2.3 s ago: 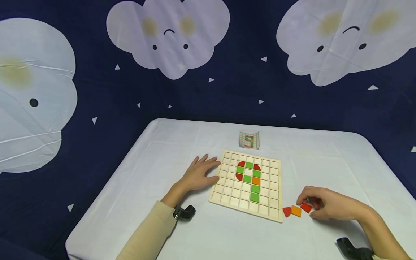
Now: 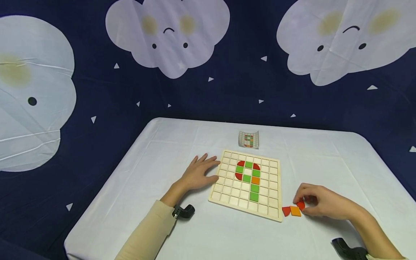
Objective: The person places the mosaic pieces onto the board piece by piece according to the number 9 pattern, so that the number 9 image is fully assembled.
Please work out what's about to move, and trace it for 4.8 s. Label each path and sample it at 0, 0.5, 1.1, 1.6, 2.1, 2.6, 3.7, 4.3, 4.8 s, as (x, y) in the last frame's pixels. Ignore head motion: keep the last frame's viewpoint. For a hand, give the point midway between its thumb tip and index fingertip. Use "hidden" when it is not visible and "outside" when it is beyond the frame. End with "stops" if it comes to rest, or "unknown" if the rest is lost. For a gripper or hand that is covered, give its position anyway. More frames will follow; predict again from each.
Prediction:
red quarter-circle mosaic piece: (300, 205) (295, 200) (285, 196) (273, 192) (261, 195) (255, 202) (252, 205) stops
right hand: (299, 209) (293, 204) (282, 200) (271, 195) (259, 198) (252, 204) (252, 206) (266, 197) (279, 202)

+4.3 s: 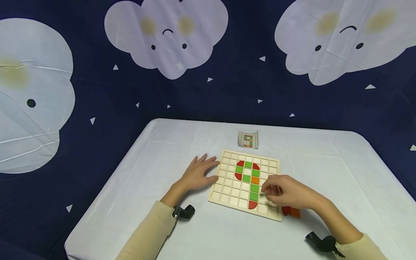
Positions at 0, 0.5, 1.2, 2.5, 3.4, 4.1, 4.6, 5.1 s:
orange square mosaic piece: (295, 212) (295, 212) (295, 212) (293, 204) (274, 194) (263, 188) (257, 187) (252, 191)
right hand: (266, 197) (278, 201) (292, 210) (292, 206) (273, 196) (261, 190) (255, 188) (250, 192)

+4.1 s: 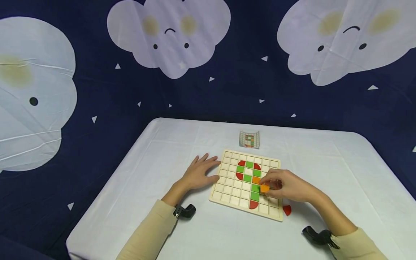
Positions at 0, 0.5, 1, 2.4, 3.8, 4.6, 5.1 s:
orange square mosaic piece: (265, 188) (258, 187) (253, 191) (244, 203) stops
right hand: (263, 190) (256, 188) (251, 192) (244, 204) (281, 203) (286, 205) (288, 205)

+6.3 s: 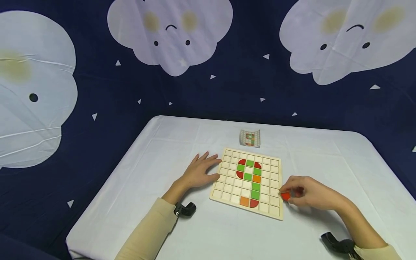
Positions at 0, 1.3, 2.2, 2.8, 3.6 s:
red quarter-circle mosaic piece: (285, 196) (257, 183) (240, 190) (237, 196) (236, 198)
right hand: (284, 197) (256, 184) (239, 192) (235, 199) (235, 201)

